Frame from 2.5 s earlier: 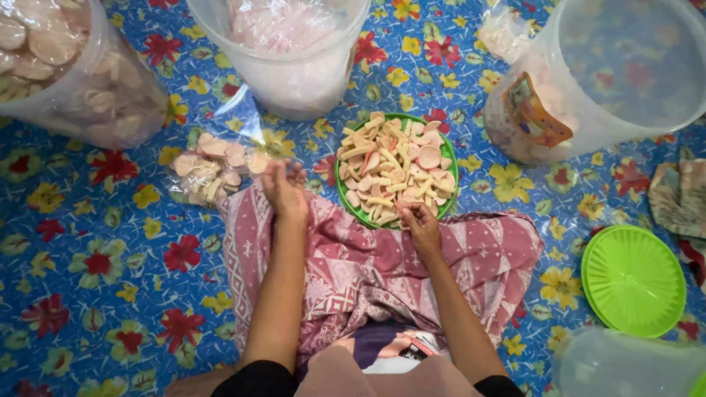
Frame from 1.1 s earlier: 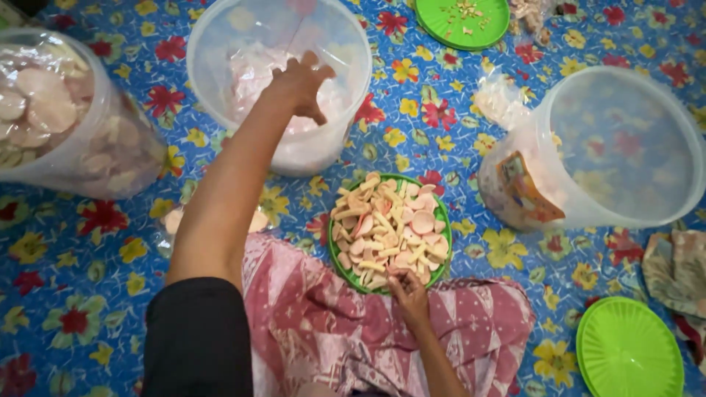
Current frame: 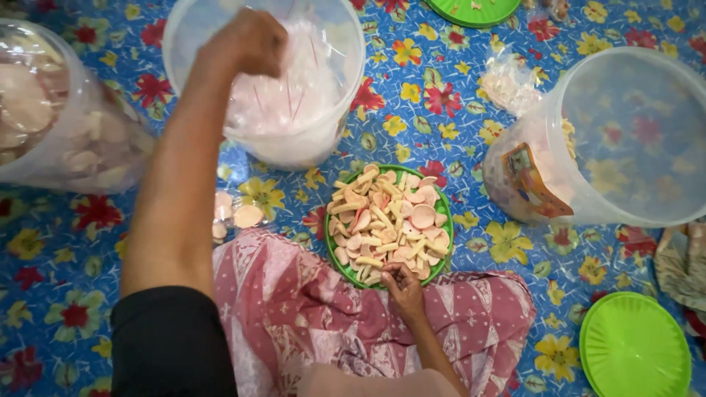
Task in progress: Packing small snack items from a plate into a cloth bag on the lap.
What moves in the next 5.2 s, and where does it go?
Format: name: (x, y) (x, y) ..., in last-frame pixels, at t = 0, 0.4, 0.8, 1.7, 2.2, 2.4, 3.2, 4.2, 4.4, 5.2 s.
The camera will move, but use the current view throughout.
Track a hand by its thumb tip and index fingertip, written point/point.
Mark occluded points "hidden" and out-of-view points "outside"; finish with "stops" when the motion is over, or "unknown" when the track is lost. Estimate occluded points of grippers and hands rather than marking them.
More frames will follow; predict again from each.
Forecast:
bunch of empty clear plastic bags: (281, 83) (244, 83) (286, 204) (302, 196) (302, 196) (302, 196) (302, 196) (304, 185) (302, 189) (292, 193)
small clear zip bag: hidden hidden hidden (275, 186) (365, 282) (369, 286) (398, 264) (396, 266) stops
left hand: (273, 76)/(271, 68) (216, 78)/(211, 60) (260, 213)/(260, 201) (292, 208)/(283, 210) (374, 275)/(366, 270) (379, 303)/(374, 292) (291, 225)/(250, 207) (292, 191)/(291, 167) (301, 214)/(287, 172) (361, 269)/(347, 240)
right hand: (383, 274)/(383, 272) (383, 269)/(384, 265) (381, 275)/(382, 269) (381, 273)/(381, 267) (395, 276)/(384, 266) (392, 276)/(388, 271) (410, 263)/(408, 262) (407, 264)/(405, 264) (407, 264)/(405, 263) (403, 273)/(406, 270)

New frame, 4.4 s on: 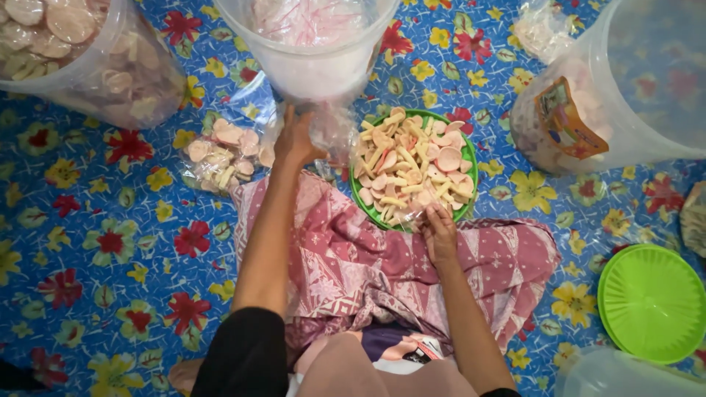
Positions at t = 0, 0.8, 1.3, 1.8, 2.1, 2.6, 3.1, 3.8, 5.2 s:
small clear zip bag: (418, 212) (421, 214) (400, 212) (400, 201) (406, 214) (402, 226) (404, 226) (406, 219) (396, 201)
left hand: (327, 157)/(314, 114) (390, 203)/(376, 177) (389, 214)/(390, 189) (382, 190)/(384, 172) (407, 210)/(404, 205) (407, 221)/(405, 218) (406, 221)/(396, 219) (403, 217)/(403, 198) (389, 194)/(390, 185)
right hand: (431, 210)/(429, 209) (427, 216)/(431, 213) (423, 215)/(422, 215) (413, 215)/(413, 211) (411, 212)/(411, 211) (400, 223)/(402, 220) (408, 226)/(406, 224) (411, 222)/(417, 211) (423, 211)/(422, 199)

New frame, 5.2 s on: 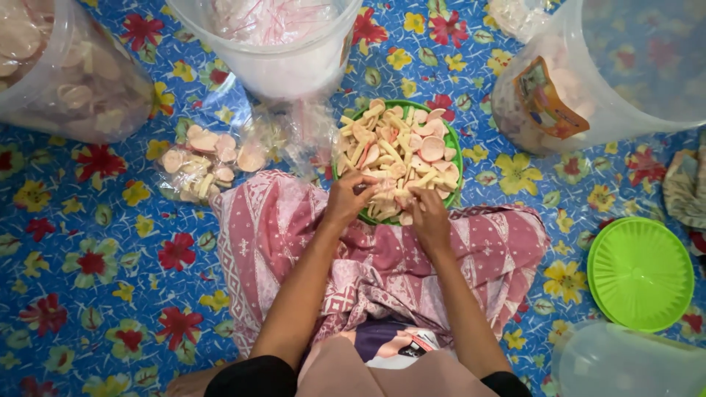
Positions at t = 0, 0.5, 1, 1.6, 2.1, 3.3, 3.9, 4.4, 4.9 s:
small clear zip bag: (384, 195) (389, 211) (393, 217) (376, 190) (365, 174) (386, 212) (388, 212) (393, 208) (381, 189)
pale yellow snack stick: (403, 194) (396, 206) (394, 211) hidden hidden hidden hidden hidden hidden
pale yellow snack stick: hidden hidden hidden hidden (383, 175) (394, 202) (389, 202) hidden hidden
left hand: (376, 189)/(376, 179) (386, 207)/(387, 194) (391, 216)/(393, 203) (369, 184)/(370, 173) (354, 172)/(355, 160) (386, 210)/(387, 186) (392, 214)/(386, 174) (393, 203)/(397, 189) (378, 182)/(377, 174)
right hand: (412, 202)/(410, 191) (405, 214)/(407, 202) (401, 217)/(405, 206) (399, 198)/(402, 191) (387, 184)/(386, 171) (400, 218)/(407, 204) (402, 212)/(406, 200) (408, 204)/(410, 201) (389, 219)/(388, 207)

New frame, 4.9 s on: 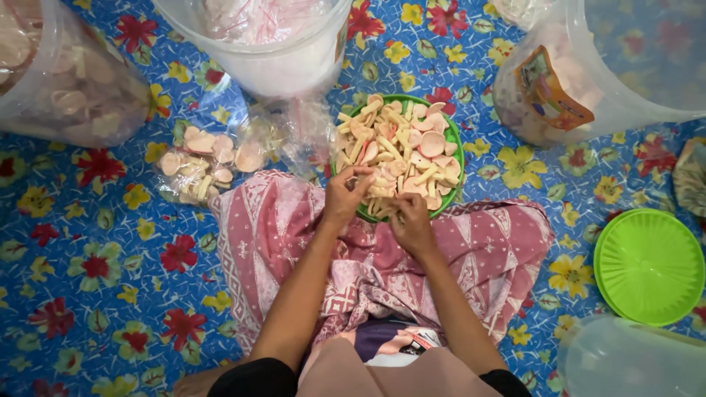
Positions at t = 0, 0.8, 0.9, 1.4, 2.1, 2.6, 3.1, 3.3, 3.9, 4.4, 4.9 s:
small clear zip bag: (381, 186) (389, 200) (389, 201) (391, 209) stops
left hand: (377, 179)/(375, 171) (380, 196)/(382, 181) (379, 198)/(383, 183) (387, 213)/(386, 178) (389, 211)/(388, 186) (388, 203)/(388, 189) (390, 204)/(389, 191) (390, 202)/(389, 192) (390, 208)/(389, 199) (392, 209)/(391, 200) (389, 200)/(388, 199)
right hand: (390, 215)/(389, 204) (403, 208)/(411, 198) (402, 209)/(410, 199) (400, 213)/(407, 203) (403, 206)/(406, 197) (403, 201)/(407, 193) (393, 214)/(402, 191) (397, 213)/(412, 190) (392, 217)/(394, 208) stops

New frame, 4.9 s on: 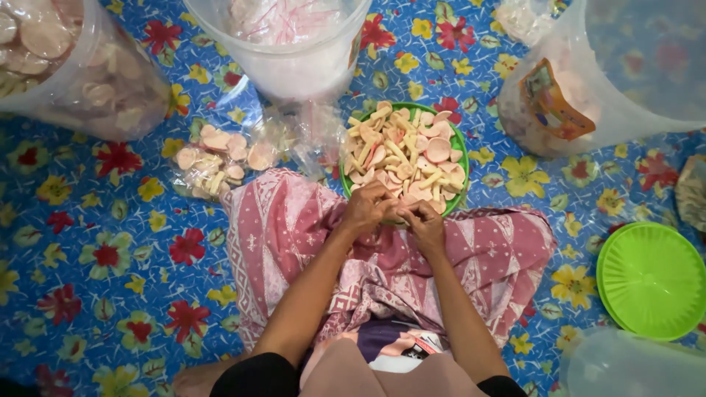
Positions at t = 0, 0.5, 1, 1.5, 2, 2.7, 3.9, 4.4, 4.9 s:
small clear zip bag: (397, 212) (312, 151) (223, 148) stops
small clear zip bag: hidden hidden hidden (276, 133) (399, 194) (391, 189) (393, 202) (392, 210) (397, 204)
left hand: (395, 201)/(394, 201) (296, 152)/(294, 151) (248, 166)/(251, 158) (289, 161)/(284, 140) (377, 184)/(376, 170) (370, 174)/(377, 169) (383, 194)/(387, 188) (382, 204)/(384, 197) (395, 199)/(394, 196)
right hand: (398, 213)/(403, 213) (410, 200)/(408, 198) (404, 203)/(404, 200) (405, 205)/(405, 201) (430, 201)/(421, 199) (402, 212)/(409, 189) (410, 208)/(411, 194) (401, 213)/(400, 210) (408, 207)/(408, 204)

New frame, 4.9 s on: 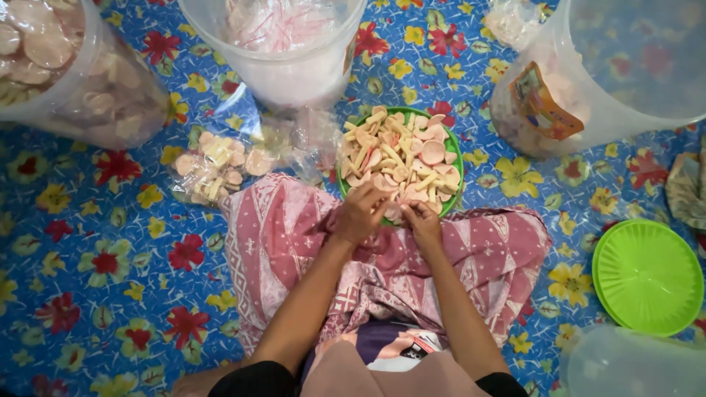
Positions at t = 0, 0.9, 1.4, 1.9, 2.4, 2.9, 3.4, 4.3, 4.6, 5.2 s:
pale yellow snack stick: hidden hidden hidden hidden hidden (426, 180) (420, 184) (411, 203) (405, 207) hidden
left hand: (390, 201)/(390, 198) (395, 205)/(390, 205) (393, 207)/(386, 206) (382, 198)/(384, 185) (394, 219)/(394, 203) (391, 201)/(389, 190) (387, 195)/(386, 185) (388, 206)/(388, 196) (388, 204)/(387, 194) (392, 209)/(393, 195)
right hand: (404, 209)/(404, 206) (390, 208)/(393, 207) (398, 216)/(394, 213) (402, 214)/(407, 203) (402, 220)/(401, 211) (436, 185)/(433, 171) (425, 192)/(427, 189) (422, 210)/(419, 201) (416, 212)/(413, 204) (405, 210)/(407, 204)

